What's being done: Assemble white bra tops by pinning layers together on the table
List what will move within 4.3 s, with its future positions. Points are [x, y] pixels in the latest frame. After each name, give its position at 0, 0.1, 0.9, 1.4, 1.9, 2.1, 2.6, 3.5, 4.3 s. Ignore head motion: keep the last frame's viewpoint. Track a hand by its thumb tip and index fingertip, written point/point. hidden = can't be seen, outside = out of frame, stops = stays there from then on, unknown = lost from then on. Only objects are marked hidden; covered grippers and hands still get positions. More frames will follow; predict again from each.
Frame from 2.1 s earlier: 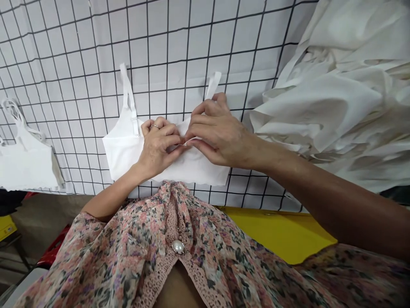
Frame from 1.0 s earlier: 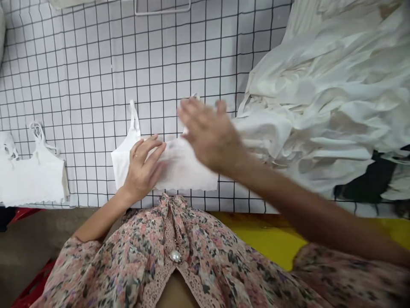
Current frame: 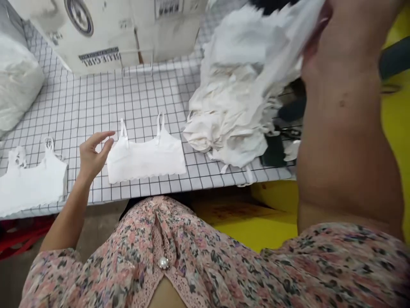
white bra top: hidden [290, 24] [157, 71] [106, 64] [121, 83] [120, 79] [110, 63] [113, 77] [116, 81]
left hand: [113, 139]/[114, 134] [126, 127]/[129, 122] [125, 34]/[121, 42] [75, 44]/[78, 57] [103, 72]/[125, 102] [109, 68]/[114, 76] [95, 42]/[97, 44] [87, 33]/[91, 47] [86, 43]/[73, 40]

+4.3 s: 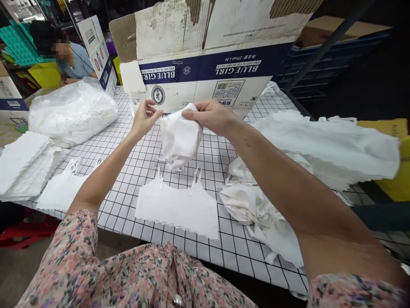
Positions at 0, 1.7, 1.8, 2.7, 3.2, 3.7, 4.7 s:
white bra top: [181, 137] [199, 114] [201, 108] [197, 176] [194, 158] [183, 195] [183, 209]
left hand: [167, 108]/[159, 104] [160, 106]/[148, 102] unknown
right hand: [176, 115]/[181, 120] [241, 103]/[248, 98] [236, 102]/[245, 96] [224, 172]/[230, 173] [229, 167]/[234, 159] [227, 212]/[221, 212] [202, 225]/[205, 200]

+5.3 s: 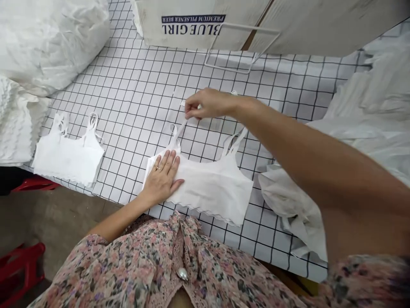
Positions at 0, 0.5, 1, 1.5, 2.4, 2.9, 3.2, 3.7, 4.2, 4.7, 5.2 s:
white bra top: [199, 183] [198, 184] [197, 198] [193, 191] [200, 191] [199, 188] [198, 189] [198, 188] [200, 186] [200, 182] [191, 182]
left hand: [182, 180]/[179, 156] [180, 164]/[187, 155] [191, 159]/[201, 166] [180, 132]/[182, 136] [192, 172]/[186, 174] [179, 171]/[173, 165] [182, 170]/[179, 170] [182, 172]/[180, 172] [183, 172]/[179, 173] [177, 169]/[172, 166] [172, 188]/[171, 161]

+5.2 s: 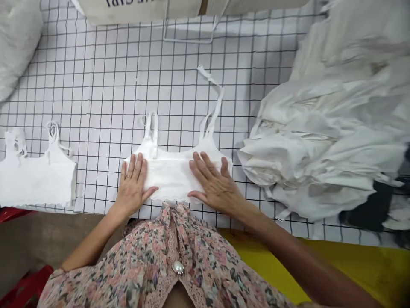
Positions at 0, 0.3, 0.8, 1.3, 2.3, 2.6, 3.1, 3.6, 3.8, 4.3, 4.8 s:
white bra top: [174, 177] [176, 173] [175, 175] [181, 179] [182, 181] [183, 184] [183, 184] [179, 181] [176, 179] [171, 168] [171, 168]
left hand: [158, 187]/[149, 161] [163, 155]/[168, 139] [183, 71]/[181, 79] [217, 132]/[206, 138] [193, 162]/[190, 162] [196, 164]/[193, 166] [197, 165]/[189, 167] [194, 166]/[189, 165] [194, 165]/[190, 159] [167, 186]/[156, 156] [147, 174]/[133, 149]
right hand: [186, 189]/[183, 160] [224, 98]/[217, 101] [203, 73]/[193, 80] [208, 133]/[196, 124] [205, 155]/[204, 160] [204, 157]/[204, 164] [197, 158]/[198, 166] unknown

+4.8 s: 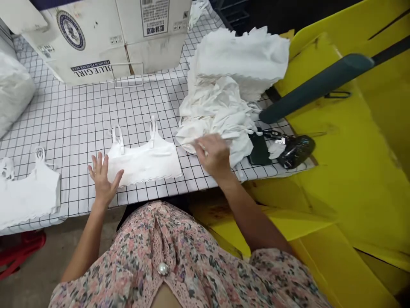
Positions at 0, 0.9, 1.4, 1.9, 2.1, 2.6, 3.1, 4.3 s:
white bra top: hidden [197, 79] [154, 25] [125, 8] [105, 28] [113, 77] [120, 75] [137, 112]
left hand: [122, 171]/[109, 154] [175, 77]/[173, 84] outside/[118, 13] outside outside outside [137, 95]/[137, 106] [98, 28]/[103, 54]
right hand: [186, 147]/[186, 143] [172, 34]/[182, 28] outside unknown

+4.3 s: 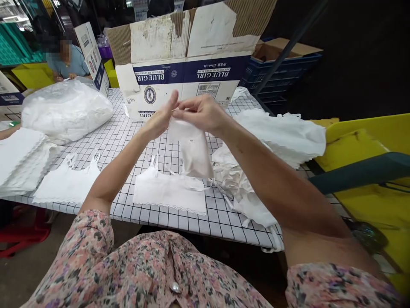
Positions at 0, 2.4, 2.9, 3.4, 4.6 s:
white bra top: [191, 144] [179, 132] [174, 178] [176, 189] [176, 197]
left hand: [185, 97]/[180, 108] [148, 131]/[145, 128] [138, 182]/[143, 181] [138, 197]/[142, 199] [157, 153]/[155, 151]
right hand: [167, 115]/[178, 118] [202, 130]/[213, 128] [211, 185]/[208, 187] [213, 209]/[211, 212] [158, 182]/[151, 174]

